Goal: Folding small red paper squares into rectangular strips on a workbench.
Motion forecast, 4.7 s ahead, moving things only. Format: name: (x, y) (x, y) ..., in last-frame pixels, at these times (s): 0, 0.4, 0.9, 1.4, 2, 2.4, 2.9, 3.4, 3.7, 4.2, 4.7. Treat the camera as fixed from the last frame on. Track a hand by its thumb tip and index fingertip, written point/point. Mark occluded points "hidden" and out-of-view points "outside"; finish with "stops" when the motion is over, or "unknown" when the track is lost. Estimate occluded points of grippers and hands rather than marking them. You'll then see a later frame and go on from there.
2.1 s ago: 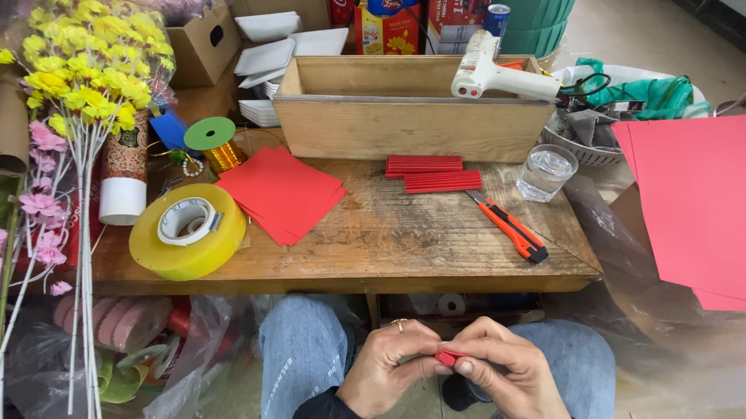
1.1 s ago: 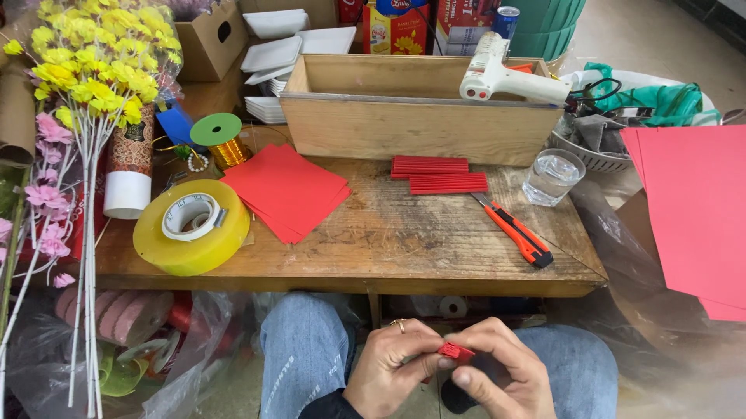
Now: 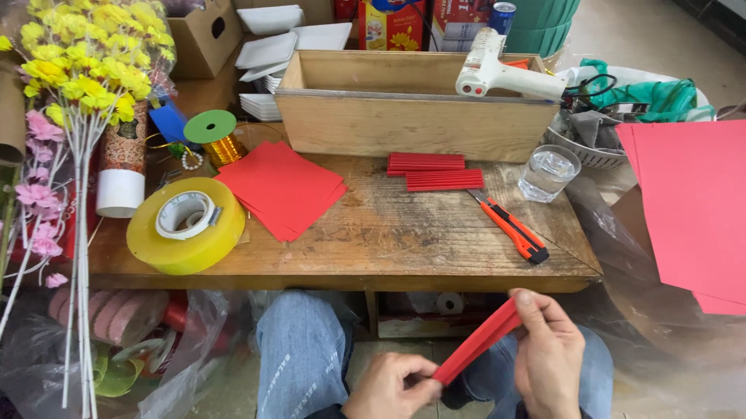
pleated red paper strip: (477, 341) (477, 341) (440, 332) (418, 247) (411, 256) (412, 252) (412, 253) (410, 255) (406, 256) (420, 298) (452, 409)
left hand: (436, 383)/(443, 378) (467, 381)/(455, 336) (422, 340)/(422, 333) (395, 257)/(402, 249) (392, 260)/(396, 256) (393, 252)/(393, 252) (396, 263)/(397, 256) (395, 265)/(397, 252) (400, 286)/(393, 247) (400, 311)/(397, 284) outside
right hand: (525, 298)/(523, 295) (530, 303)/(522, 299) (469, 333)/(462, 313) (441, 252)/(432, 247) (430, 261)/(426, 256) (432, 250)/(430, 244) (433, 250)/(430, 244) (431, 255)/(427, 251) (410, 282)/(417, 248) (429, 325)/(424, 313) (471, 407)/(452, 369)

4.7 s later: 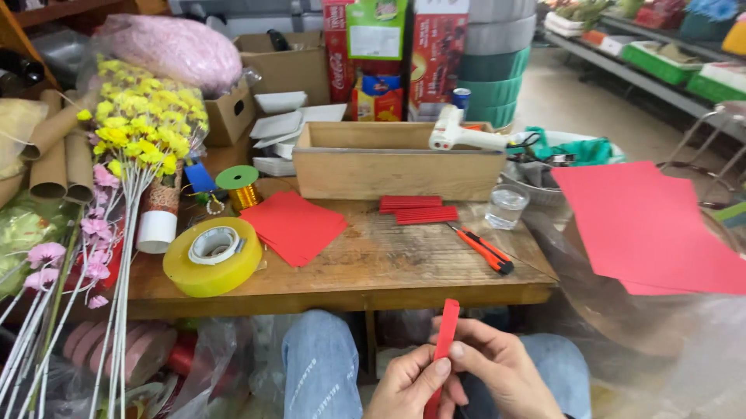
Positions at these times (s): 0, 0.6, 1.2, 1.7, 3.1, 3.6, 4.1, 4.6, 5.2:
pleated red paper strip: (442, 353) (463, 368) (459, 372) (459, 365) (490, 371) (493, 350) (497, 347) (498, 353) (486, 354)
left hand: (448, 360)/(460, 364) (460, 395)/(477, 407) (466, 387)/(459, 388) (458, 378)/(470, 402) (475, 409)/outside (473, 411)/(485, 404) (479, 418)/(485, 408) outside (461, 411)/(471, 412)
right hand: (455, 345)/(440, 327) (471, 360)/(458, 344) (482, 352)/(462, 346) (461, 368)/(450, 343) (527, 326)/(501, 335) (487, 354)/(475, 354) (490, 350)/(482, 353) (502, 344)/(499, 350) (520, 306)/(515, 314)

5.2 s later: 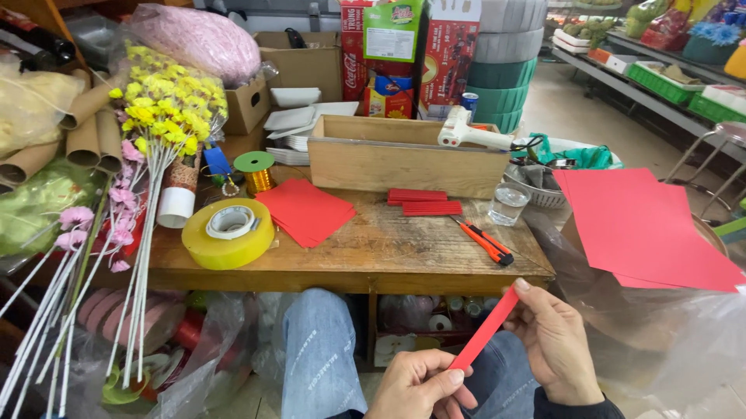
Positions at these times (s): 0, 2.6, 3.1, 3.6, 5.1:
pleated red paper strip: (485, 332) (431, 192) stops
small red paper sheet: (307, 211) (288, 186) (337, 180) hidden (405, 195)
right hand: (519, 285)/(514, 293) (331, 236)/(345, 226) (387, 230)/(390, 229) unknown

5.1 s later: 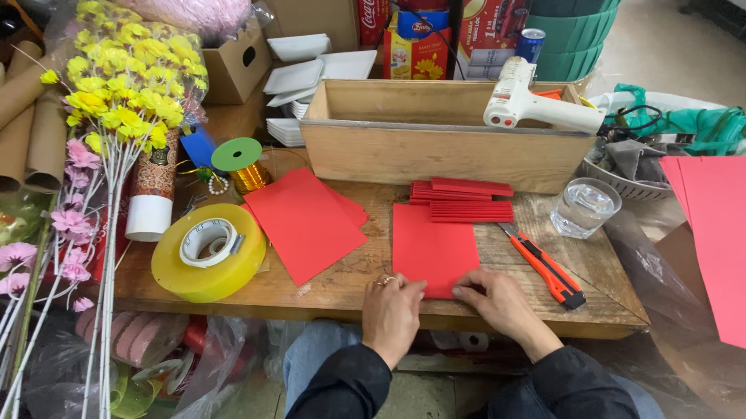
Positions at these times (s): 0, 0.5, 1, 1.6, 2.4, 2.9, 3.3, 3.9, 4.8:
small red paper sheet: (435, 250) (436, 250) (437, 248) (438, 247) (437, 249) (439, 248) (439, 249) (440, 254) (424, 288)
left hand: (418, 295)/(425, 282) (465, 351)/(444, 294) (452, 351)/(446, 293) (444, 354)/(447, 294) (456, 361)/(447, 291) (456, 367)/(455, 293) (402, 350)/(386, 282) (432, 332)/(436, 333) (413, 339)/(423, 346)
right hand: (455, 292)/(456, 293) (463, 313)/(459, 288) (450, 336)/(453, 295) (455, 343)/(454, 295) (484, 336)/(487, 293) (488, 340)/(488, 294) (488, 339)/(489, 295) (470, 345)/(466, 299) (477, 339)/(469, 344)

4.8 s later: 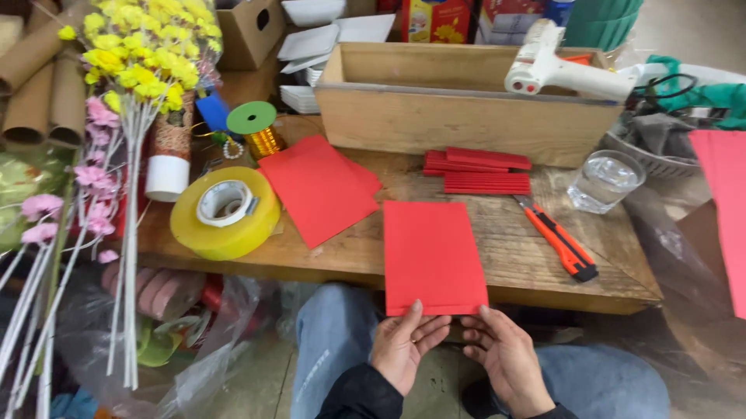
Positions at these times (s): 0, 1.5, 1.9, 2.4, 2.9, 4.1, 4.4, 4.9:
small red paper sheet: (432, 257) (435, 249) (438, 231) stops
left hand: (419, 305)/(428, 312) (414, 300)/(423, 284) (421, 279)/(428, 270) (416, 269)/(420, 269) (416, 271)/(418, 269) (425, 284)/(426, 262) (431, 307)/(438, 264) (440, 321)/(450, 267)
right hand: (482, 309)/(474, 314) (493, 294)/(504, 270) (470, 281)/(469, 273) (470, 275)/(470, 268) (468, 268)/(468, 261) (457, 285)/(441, 269) (470, 283)/(463, 265) (487, 286)/(480, 269)

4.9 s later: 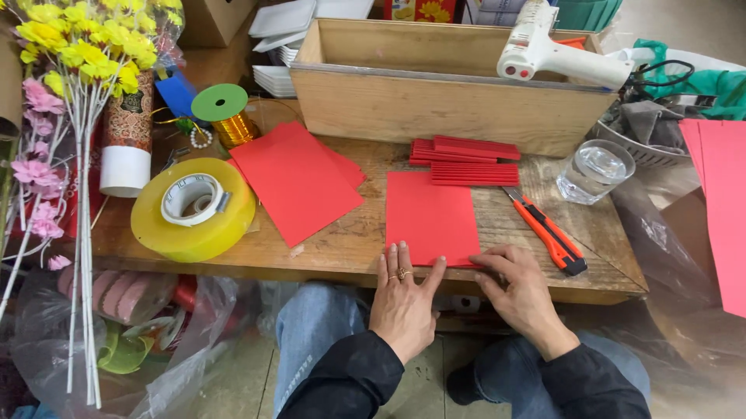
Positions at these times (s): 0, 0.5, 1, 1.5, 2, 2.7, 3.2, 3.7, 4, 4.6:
small red paper sheet: (431, 219) (432, 219) (431, 218) (432, 217) (433, 217) (433, 216) (431, 218) (418, 222) (404, 232) (413, 191)
left hand: (431, 313)/(440, 258) (419, 314)/(440, 259) (437, 327)/(446, 258) (434, 332)/(446, 259) (432, 331)/(446, 258) (443, 336)/(450, 258) (415, 327)/(401, 255) (397, 319)/(378, 305) (389, 273)/(402, 282) (411, 269)/(408, 258)
right hand: (478, 276)/(471, 259) (469, 286)/(467, 256) (474, 283)/(473, 253) (465, 295)/(455, 258) (468, 302)/(458, 258) (472, 312)/(465, 260) (476, 309)/(465, 261) (462, 312)/(452, 265) (452, 320)/(445, 274) (504, 296)/(517, 260)

